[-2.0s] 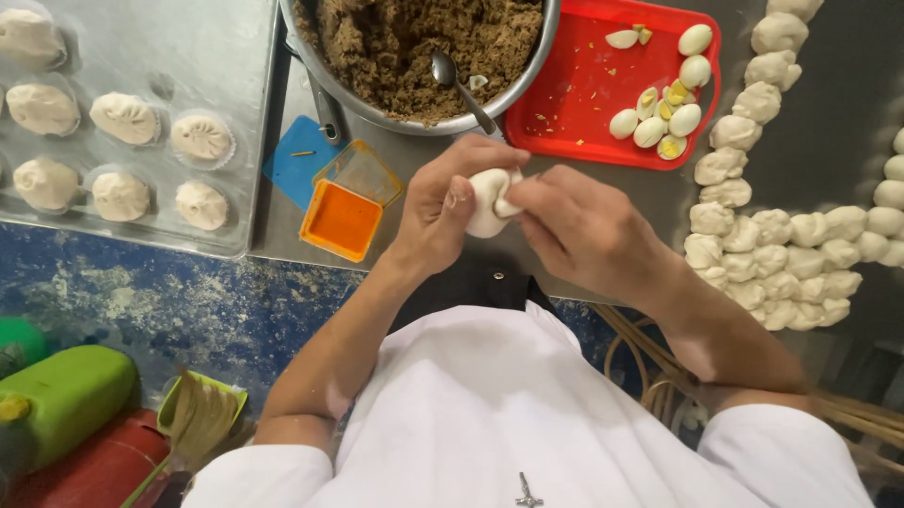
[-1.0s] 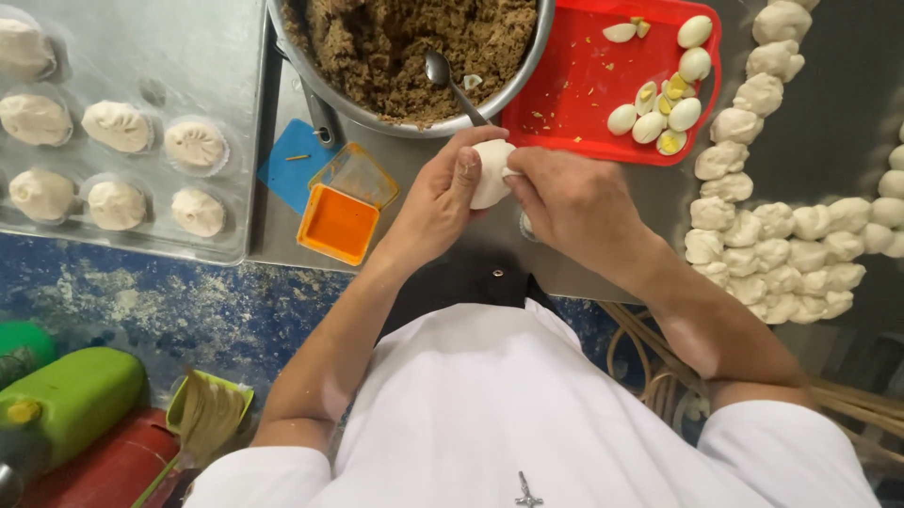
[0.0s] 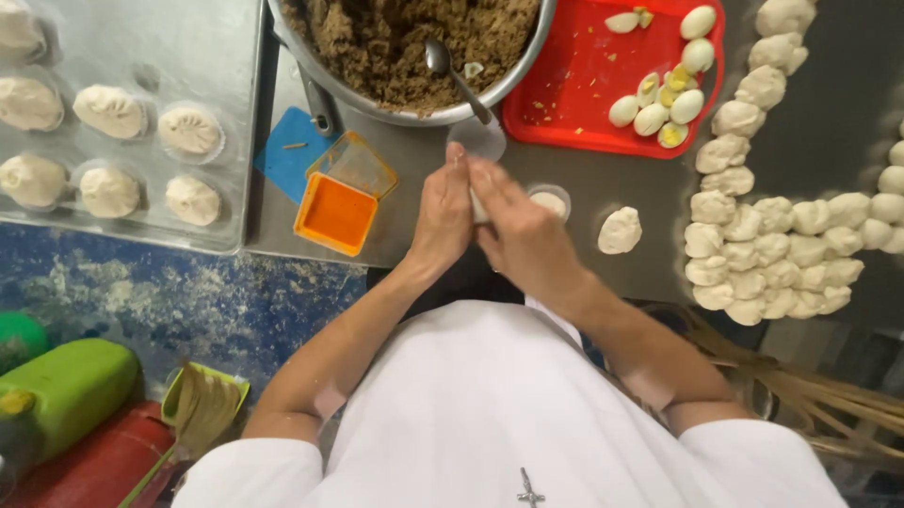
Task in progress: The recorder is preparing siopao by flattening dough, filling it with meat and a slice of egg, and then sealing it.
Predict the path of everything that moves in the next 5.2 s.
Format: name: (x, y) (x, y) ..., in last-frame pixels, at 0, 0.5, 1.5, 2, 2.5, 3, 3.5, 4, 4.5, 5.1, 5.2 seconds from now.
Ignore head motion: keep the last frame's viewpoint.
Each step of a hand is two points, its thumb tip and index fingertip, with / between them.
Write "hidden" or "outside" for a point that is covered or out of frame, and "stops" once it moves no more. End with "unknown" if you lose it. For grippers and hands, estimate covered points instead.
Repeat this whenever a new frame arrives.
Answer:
pleated white bun: (477, 202) (464, 138) (477, 217) stops
dough piece for a bun: (619, 230) (619, 230) (659, 211) (767, 192) (596, 273) (395, 257) (321, 206) (280, 109) (317, 69) outside outside
metal spoon: (458, 80) (458, 80) (458, 80) (458, 80) (458, 80) (458, 80) (445, 72) (411, 100) (424, 70) (465, 63) (460, 81)
round paper liner: (477, 138) (460, 141) (479, 220) stops
left hand: (454, 154)/(495, 169) (416, 162)/(434, 159) (422, 148)/(454, 154) (489, 94)/(568, 67) (443, 95)/(540, 61) (444, 255)/(456, 249) (389, 205)/(412, 201) (350, 149)/(350, 134) (358, 102)/(373, 90) (348, 54)/(364, 42) (345, 58)/(363, 44)
right hand: (478, 227)/(472, 160) (471, 153)/(466, 121) (625, 227)/(630, 210) (658, 180)/(682, 84) (573, 180)/(582, 70) (468, 219)/(463, 201) (459, 89)/(473, 77) (435, 103)/(421, 102) (456, 84)/(444, 71) (491, 92)/(484, 64) (481, 100)/(477, 78)

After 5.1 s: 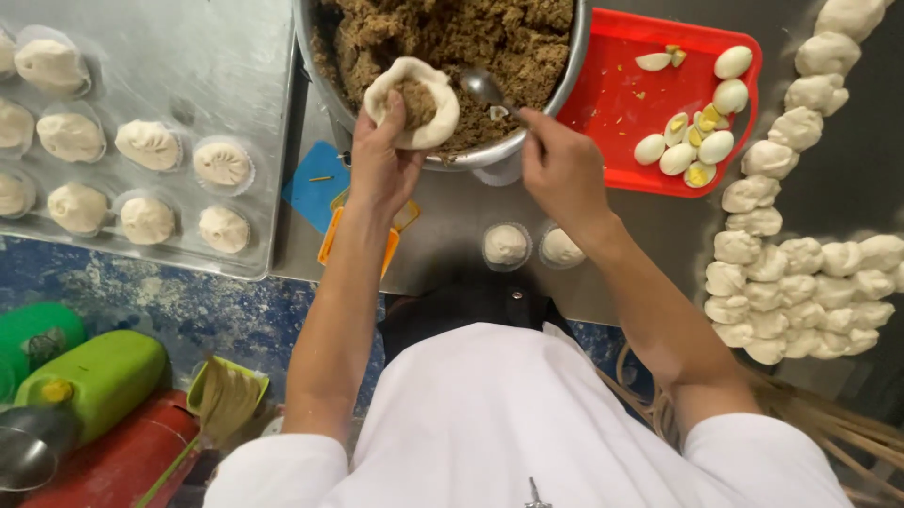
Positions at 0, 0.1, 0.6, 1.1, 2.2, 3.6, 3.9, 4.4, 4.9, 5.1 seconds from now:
dough piece for a bun: (411, 104) (412, 113) (410, 167) (449, 167) (499, 179) (510, 212) (516, 231) (513, 224) (524, 209) (523, 222)
metal spoon: (503, 104) (495, 119) (481, 125) stops
boiled egg wedge: (651, 62) (651, 62) (651, 62) (650, 87) (508, 167) hidden hidden hidden hidden hidden
small egg yolk piece: (678, 58) (678, 58) (678, 58) (678, 58) (651, 67) hidden hidden hidden hidden hidden
left hand: (388, 92)/(402, 78) (385, 98)/(402, 81) (392, 151)/(406, 139) (438, 153)/(446, 139) (509, 185)/(513, 150) (523, 224)/(525, 177) (522, 230)/(537, 197) (516, 242)/(527, 162) (506, 220)/(521, 177) (489, 233)/(509, 175)
right hand: (527, 131)/(520, 104) (516, 138)/(512, 115) (674, 52)/(687, 63) (655, 79)/(668, 72) (647, 61)/(661, 63) (545, 222)/(556, 205) (538, 237)/(548, 216) (529, 245)/(539, 217) (526, 236)/(541, 207) (542, 239)/(552, 209)

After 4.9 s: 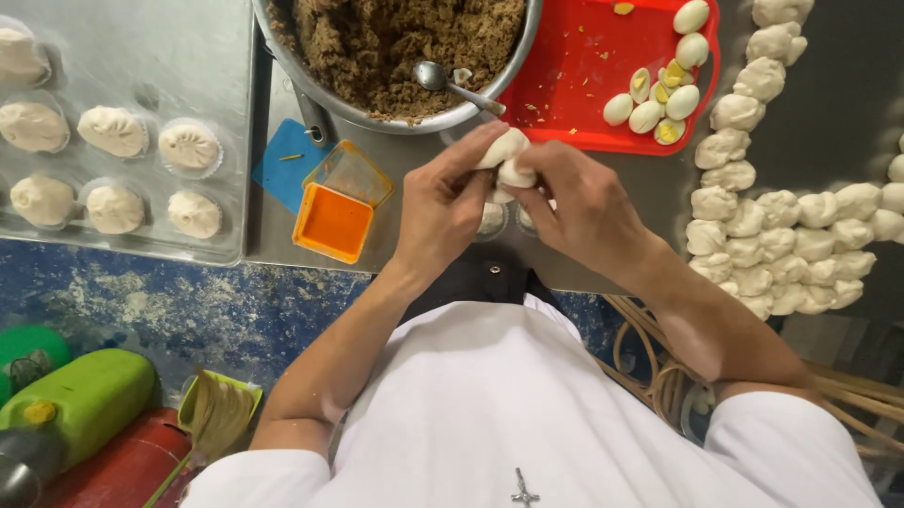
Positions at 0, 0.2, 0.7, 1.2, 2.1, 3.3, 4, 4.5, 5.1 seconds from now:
pleated white bun: (489, 217) (489, 217) (489, 217) (489, 217) (489, 217) (489, 217) (489, 217) (484, 211) (298, 220)
dough piece for a bun: (506, 159) (504, 168) (497, 192) (492, 158) (488, 180) (526, 197) (506, 162) (483, 165) (209, 87)
round paper liner: (487, 223) (487, 223) (487, 223) (487, 223) (487, 223) (487, 223) (487, 223) (486, 214) (303, 223)
round paper liner: (479, 132) (479, 132) (479, 132) (479, 132) (479, 132) (479, 132) (478, 151) (478, 165) (322, 122)
left hand: (489, 174)/(501, 128) (469, 176)/(485, 115) (447, 188)/(509, 136) (445, 151)/(490, 120) (452, 125)/(514, 155) (483, 194)/(483, 184) (443, 152)/(466, 163) (501, 259)/(494, 242) (284, 229)/(297, 228)
right hand: (509, 186)/(521, 152) (526, 187)/(534, 156) (537, 195)/(543, 159) (523, 167)/(527, 146) (513, 186)/(515, 170) (518, 216)/(525, 181) (502, 180)/(509, 148) (482, 182)/(484, 147) (230, 117)/(188, 68)

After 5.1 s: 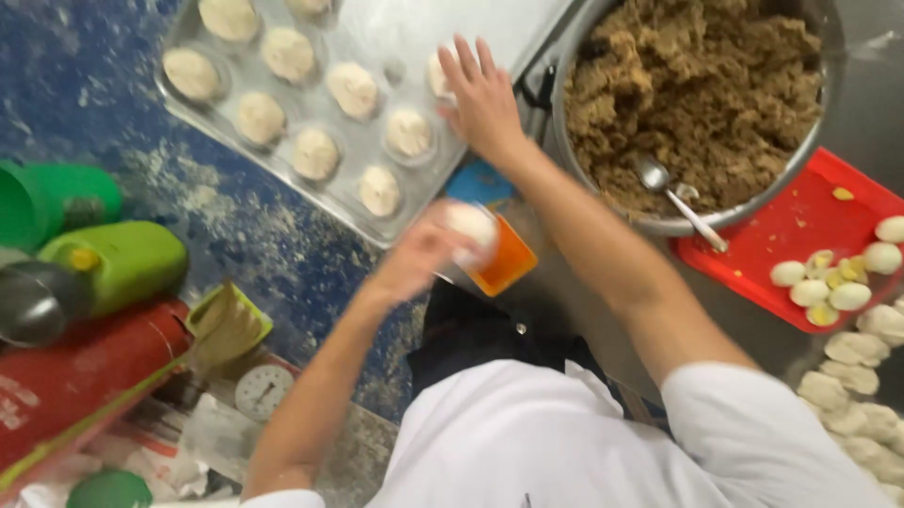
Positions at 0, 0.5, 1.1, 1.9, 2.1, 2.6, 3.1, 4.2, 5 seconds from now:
pleated white bun: (469, 233) (376, 10) (412, 18) stops
pleated white bun: (672, 319) (660, 309) (480, 30) (570, 20) stops
pair of dough lumps: (853, 363) (853, 363) (853, 363) (853, 363) (853, 363) (849, 345) (766, 375) (778, 353) (778, 353)
pair of dough lumps: outside outside hidden hidden hidden hidden hidden outside (706, 346)
round paper liner: (470, 237) (384, 12) hidden hidden hidden hidden hidden hidden hidden
round paper liner: (535, 156) (431, 68) stops
left hand: (463, 242)/(473, 244) (370, 8)/(375, 16) (339, 135)/(343, 115) (613, 222)/(625, 214) (714, 319)/(716, 308) (772, 387)/(774, 370) (827, 400)/(822, 392) outside (717, 297)/(686, 300)
right hand: (443, 105)/(442, 52) (640, 312)/(686, 292) (464, 56)/(496, 3) (754, 331)/(757, 324) (871, 378)/(884, 374) (800, 331)/(839, 338) (764, 367)/(798, 365) outside outside

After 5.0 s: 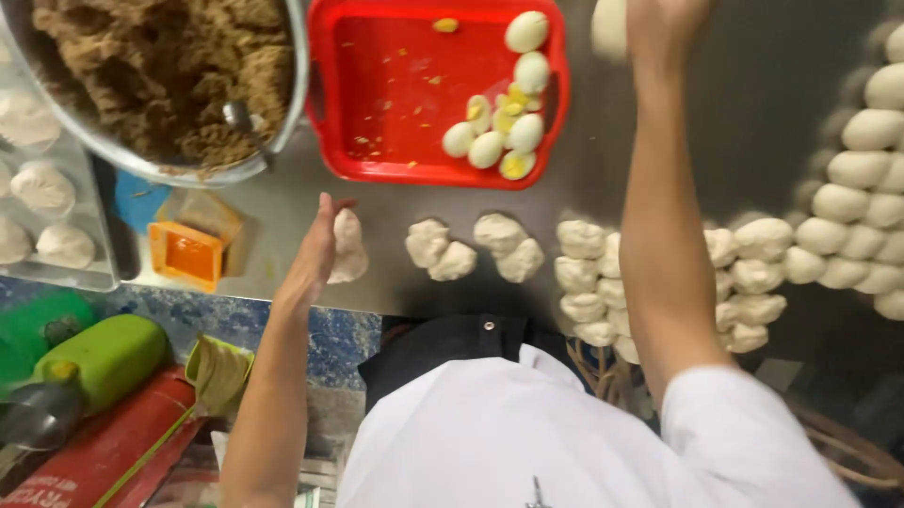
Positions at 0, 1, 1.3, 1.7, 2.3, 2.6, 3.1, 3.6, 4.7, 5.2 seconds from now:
metal spoon: (251, 134) (251, 134) (251, 134) (251, 134) (251, 134) (251, 134) (251, 134) (287, 84) (252, 79) (202, 80)
pair of dough lumps: (346, 244) (383, 219) stops
pair of dough lumps: (613, 25) (320, 176) stops
round dough piece: hidden outside (531, 85) (426, 175) (196, 241) (75, 245) (138, 231) (184, 208) (195, 118) (142, 81)
left hand: (327, 191)/(365, 198) (388, 77)/(420, 79) (488, 4)/(546, 41) (394, 120)/(443, 152) (92, 148)/(180, 97) outside/(59, 89) (56, 140)/(142, 94) (175, 209)/(211, 207) (157, 102)/(188, 83) (125, 68)/(131, 44)
right hand: (553, 11)/outside outside (757, 44)/(824, 6) (824, 69)/(873, 62) (204, 241)/(201, 200) outside (127, 224)/(123, 199) (276, 90)/(302, 76) (227, 99)/(223, 80) (196, 131)/(158, 86)

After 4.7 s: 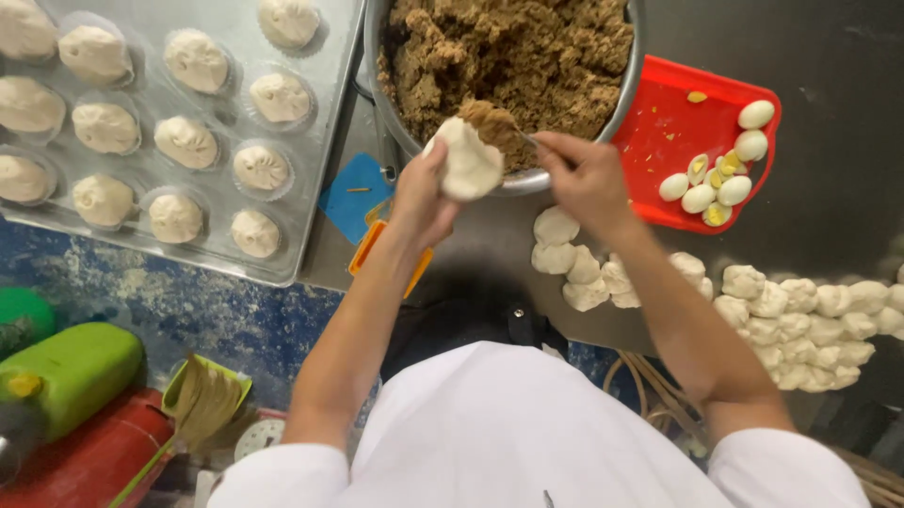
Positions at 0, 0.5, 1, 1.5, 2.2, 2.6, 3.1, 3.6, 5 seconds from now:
metal spoon: (524, 138) (518, 135) (544, 136) (537, 149) (560, 106) stops
sliced boiled egg: (698, 198) (698, 198) (698, 198) (698, 198) (734, 177) (626, 214) (509, 208) (506, 209) (499, 237)
round dough piece: (465, 159) (481, 124) (483, 138) (492, 138) (530, 193) (490, 216) (458, 217) (461, 213) (496, 242)
left hand: (443, 139)/(465, 127) (483, 112)/(482, 92) (489, 125)/(492, 106) (494, 124)/(494, 107) (535, 196)/(529, 164) (498, 223)/(492, 190) (470, 224)/(464, 198) (473, 219)/(467, 195) (502, 240)/(510, 206)
right hand: (538, 156)/(531, 139) (548, 184)/(546, 141) (559, 194)/(562, 154) (563, 202)/(569, 164) (724, 166)/(749, 172) (635, 213)/(634, 193) (503, 216)/(512, 196) (506, 213)/(514, 195) (521, 240)/(521, 226)

